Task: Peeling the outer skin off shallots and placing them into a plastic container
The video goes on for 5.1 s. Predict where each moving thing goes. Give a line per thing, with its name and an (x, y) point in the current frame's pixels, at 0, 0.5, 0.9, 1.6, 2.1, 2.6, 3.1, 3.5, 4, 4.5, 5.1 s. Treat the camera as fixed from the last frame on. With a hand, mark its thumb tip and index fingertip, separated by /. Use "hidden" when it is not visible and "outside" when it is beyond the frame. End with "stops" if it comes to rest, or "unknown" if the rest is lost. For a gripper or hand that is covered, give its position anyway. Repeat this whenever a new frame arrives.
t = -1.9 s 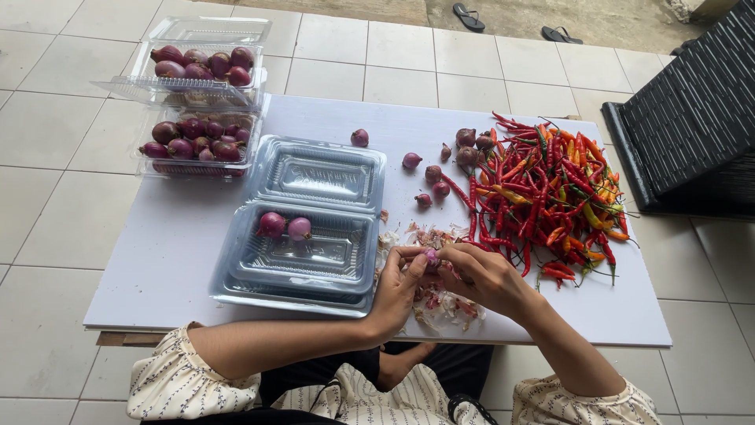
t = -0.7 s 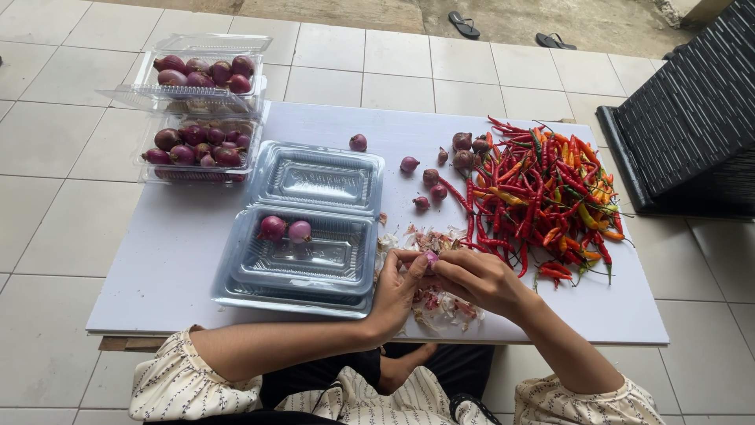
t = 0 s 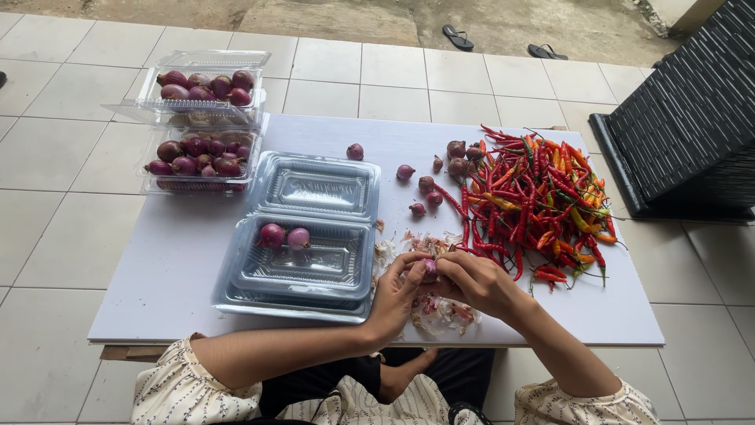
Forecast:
left hand: (422, 261)/(429, 253) (424, 266)/(428, 261) (423, 266)/(428, 262) (425, 265)/(429, 262) (426, 271)/(420, 260) (428, 273)/(412, 262) (434, 281)/(417, 264) (431, 277)/(413, 265) (435, 281)/(415, 267) (430, 279)/(417, 255) (430, 281)/(423, 259)

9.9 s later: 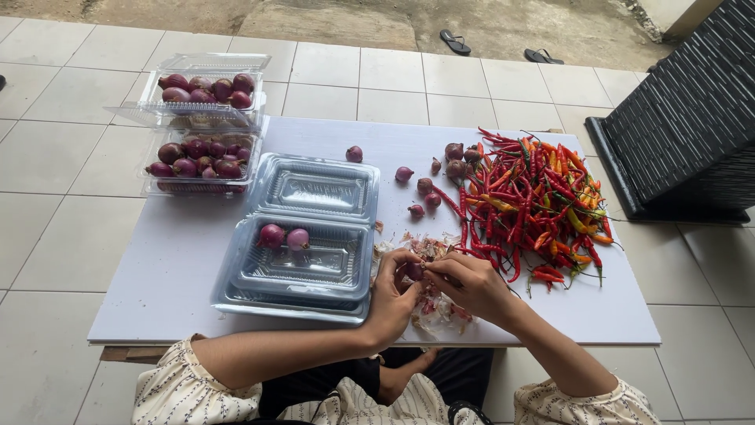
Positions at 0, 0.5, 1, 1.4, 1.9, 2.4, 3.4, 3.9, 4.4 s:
brownish unpeeled shallot: (450, 278) (449, 278) (448, 278) (466, 263) (458, 274) (453, 276) (460, 273) (453, 280) hidden
left hand: (426, 281)/(420, 261) (423, 281)/(418, 260) (429, 282)/(421, 260) (424, 272)/(421, 254) (424, 275)/(421, 253) (424, 274)/(422, 255) (417, 268)/(420, 250) (419, 266)/(427, 260) (413, 257)/(427, 262)
right hand: (429, 276)/(427, 267) (425, 279)/(426, 266) (429, 272)/(433, 268) (442, 259)/(443, 254) (430, 274)/(430, 258) (432, 271)/(430, 263) (436, 265)/(430, 258) (432, 280)/(423, 267) (434, 278)/(423, 268)

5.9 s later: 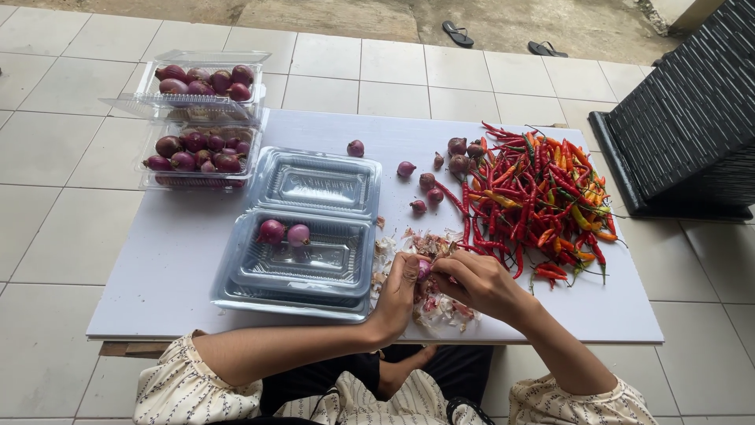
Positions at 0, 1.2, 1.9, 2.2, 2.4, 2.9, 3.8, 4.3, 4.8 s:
left hand: (414, 257)/(430, 266) (420, 260)/(441, 260) (416, 259)/(441, 258) (410, 256)/(434, 249) (412, 261)/(433, 249) (413, 261)/(426, 241) (420, 268)/(431, 248) (419, 274)/(424, 252) (432, 278)/(437, 254)
right hand: (435, 276)/(431, 268) (438, 272)/(433, 265) (441, 270)/(432, 269) (443, 262)/(439, 259) (459, 245)/(452, 247) (435, 268)/(434, 252) (439, 264)/(441, 258) (437, 272)/(435, 258) (457, 249)/(458, 233)

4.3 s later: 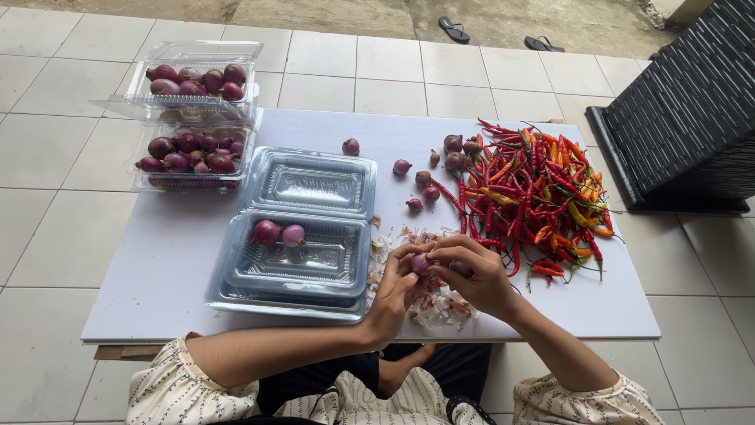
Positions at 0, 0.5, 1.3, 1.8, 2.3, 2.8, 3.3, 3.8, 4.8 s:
purple shallot: (420, 264) (424, 268) (421, 265) (423, 267) (424, 267) (426, 265) (429, 260) (434, 262) (444, 282)
brownish unpeeled shallot: (461, 268) (479, 258) (461, 274) (463, 275) (464, 273) (467, 269) (465, 269) (458, 274) hidden
left hand: (415, 273)/(420, 250) (428, 277)/(433, 253) (430, 276)/(421, 252) (431, 279)/(424, 256) (431, 281)/(425, 257) (432, 279)/(424, 254) (431, 276)/(422, 250) (427, 273)/(427, 253) (434, 296)/(433, 284)
right hand: (433, 271)/(431, 257) (453, 248)/(454, 231) (433, 264)/(432, 262) (435, 273)/(439, 263) (435, 276)/(440, 262) (439, 267)/(439, 257) (437, 273)/(443, 255) (432, 279)/(440, 254) (463, 248)/(448, 232)

